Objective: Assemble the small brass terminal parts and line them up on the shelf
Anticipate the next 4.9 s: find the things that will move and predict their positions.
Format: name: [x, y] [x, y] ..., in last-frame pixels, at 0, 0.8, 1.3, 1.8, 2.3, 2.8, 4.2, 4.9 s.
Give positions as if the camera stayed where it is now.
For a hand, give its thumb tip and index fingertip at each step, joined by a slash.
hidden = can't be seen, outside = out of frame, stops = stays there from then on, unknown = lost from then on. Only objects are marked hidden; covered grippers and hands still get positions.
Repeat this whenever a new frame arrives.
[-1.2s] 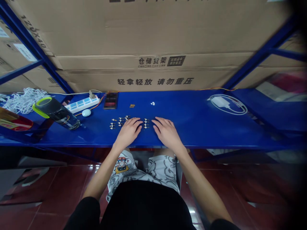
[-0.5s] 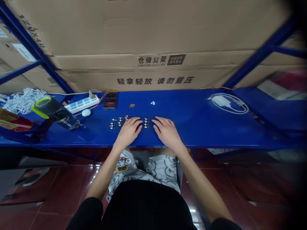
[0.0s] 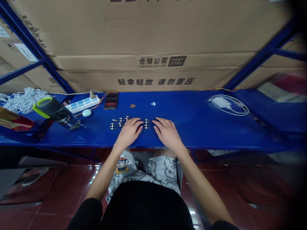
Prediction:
brass terminal pin: [133, 107] [133, 107] [133, 107] [133, 107] [133, 107] [133, 107] hidden [146, 127]
left hand: [142, 126]/[145, 123] [142, 126]/[144, 123] [142, 126]/[144, 123] [142, 126]/[144, 123] [144, 126]/[142, 130] [145, 130]/[139, 138] [146, 131]/[138, 139] [144, 128]/[143, 129]
right hand: [156, 126]/[152, 121] [156, 126]/[152, 121] [156, 126]/[152, 121] [156, 126]/[153, 121] [155, 126]/[152, 121] [142, 128]/[142, 115] [135, 110]/[131, 107] [150, 125]/[147, 126]

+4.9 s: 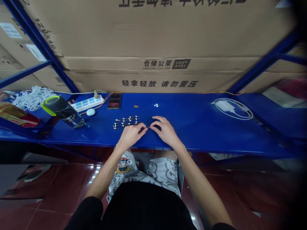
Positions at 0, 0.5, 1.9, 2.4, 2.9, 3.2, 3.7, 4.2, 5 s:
small white insulator ring: [155, 105] [155, 105] [154, 126] [152, 128] [153, 127] [152, 127] [150, 130] [149, 130] [150, 127]
left hand: [146, 129]/[145, 129] [148, 130]/[147, 130] [147, 128]/[147, 127] [147, 128]/[147, 128] [148, 128]/[148, 129] [148, 129]/[148, 129] [150, 130]/[149, 131] [149, 131]/[148, 131] [146, 128]/[148, 124]
right hand: [152, 126]/[150, 127] [151, 128]/[148, 129] [154, 127]/[154, 126] [152, 130]/[151, 128] [153, 128]/[154, 126] [153, 128]/[153, 126] [153, 129]/[149, 129] [151, 129]/[151, 131] [158, 126]/[154, 121]

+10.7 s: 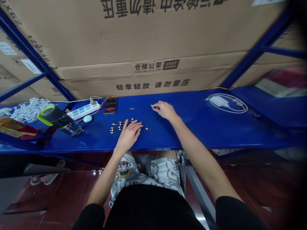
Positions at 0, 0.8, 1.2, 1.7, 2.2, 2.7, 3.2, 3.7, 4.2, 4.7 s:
brass terminal pin: hidden [142, 128] [137, 122] [137, 121] stops
small white insulator ring: [153, 107] [146, 113] [140, 117] [139, 121] [138, 122] [139, 121] [139, 119] [137, 120] stops
left hand: [140, 129]/[144, 127] [140, 127]/[141, 129] [135, 121]/[135, 122] [134, 120]/[135, 122] [134, 120]/[135, 121] [133, 120]/[135, 121] [133, 120]/[135, 122] [133, 120]/[134, 122] [131, 119]/[133, 121] [133, 120]/[134, 122]
right hand: [155, 109]/[152, 108] [150, 110]/[148, 111] [142, 119]/[140, 116] [140, 122]/[139, 120] [140, 123]/[139, 121] [139, 121]/[138, 120] [138, 120]/[138, 118] [138, 120]/[136, 120] [137, 120]/[136, 118] [136, 123]/[135, 121]

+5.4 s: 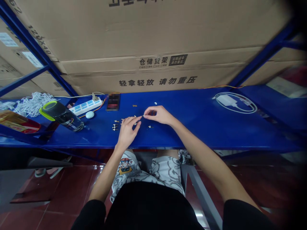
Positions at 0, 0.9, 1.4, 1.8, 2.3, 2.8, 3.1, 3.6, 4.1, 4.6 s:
brass terminal pin: [143, 116] [150, 123] stops
small white insulator ring: [143, 116] [150, 123] stops
left hand: [140, 122]/[143, 117] [143, 125]/[147, 120] [143, 125]/[146, 121] [144, 125]/[147, 121] [144, 125]/[146, 121] stops
right hand: [144, 117]/[145, 116] [152, 123]/[150, 123] [153, 122]/[151, 124] [158, 123]/[153, 120] stops

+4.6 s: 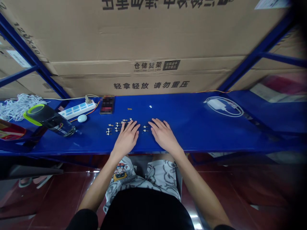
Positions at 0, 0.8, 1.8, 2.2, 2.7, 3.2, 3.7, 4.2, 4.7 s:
brass terminal pin: [130, 109] hidden [133, 109] [132, 109] [135, 110] [139, 111] [140, 110] [140, 107] [140, 107]
small white insulator ring: [151, 106] [151, 106] [151, 106] [151, 106] [153, 106] [145, 109] [141, 110] [142, 107] [143, 108]
left hand: [138, 131]/[141, 125] [126, 115]/[132, 109] [130, 109]/[129, 109] [127, 109]/[127, 109] [133, 112]/[133, 112] [137, 111]/[137, 111] [139, 111]/[140, 111] [139, 108]/[139, 108] [139, 107]/[138, 108]
right hand: [153, 128]/[149, 122] [152, 128]/[149, 122] [151, 106]/[150, 104] [153, 107]/[151, 107] [154, 106]/[152, 105] [145, 110]/[146, 109] [142, 111]/[141, 111] [142, 109]/[141, 108] [142, 110]/[142, 108]

